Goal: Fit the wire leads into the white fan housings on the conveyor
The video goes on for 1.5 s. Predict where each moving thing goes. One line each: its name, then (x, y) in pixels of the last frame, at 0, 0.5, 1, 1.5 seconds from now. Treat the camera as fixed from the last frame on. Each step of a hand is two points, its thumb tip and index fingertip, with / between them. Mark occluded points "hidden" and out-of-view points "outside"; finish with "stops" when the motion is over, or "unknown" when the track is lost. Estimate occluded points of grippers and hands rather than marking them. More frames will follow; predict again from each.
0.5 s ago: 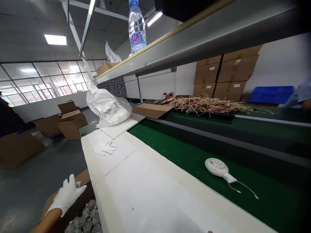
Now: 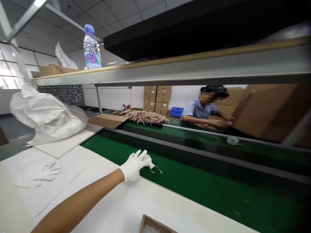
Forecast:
white fan housing with wire leads: (147, 162) (162, 162) (176, 182) (181, 188)
left hand: (135, 172)/(150, 161) (166, 152)/(168, 159) (190, 186)/(181, 170) (190, 198)/(189, 180)

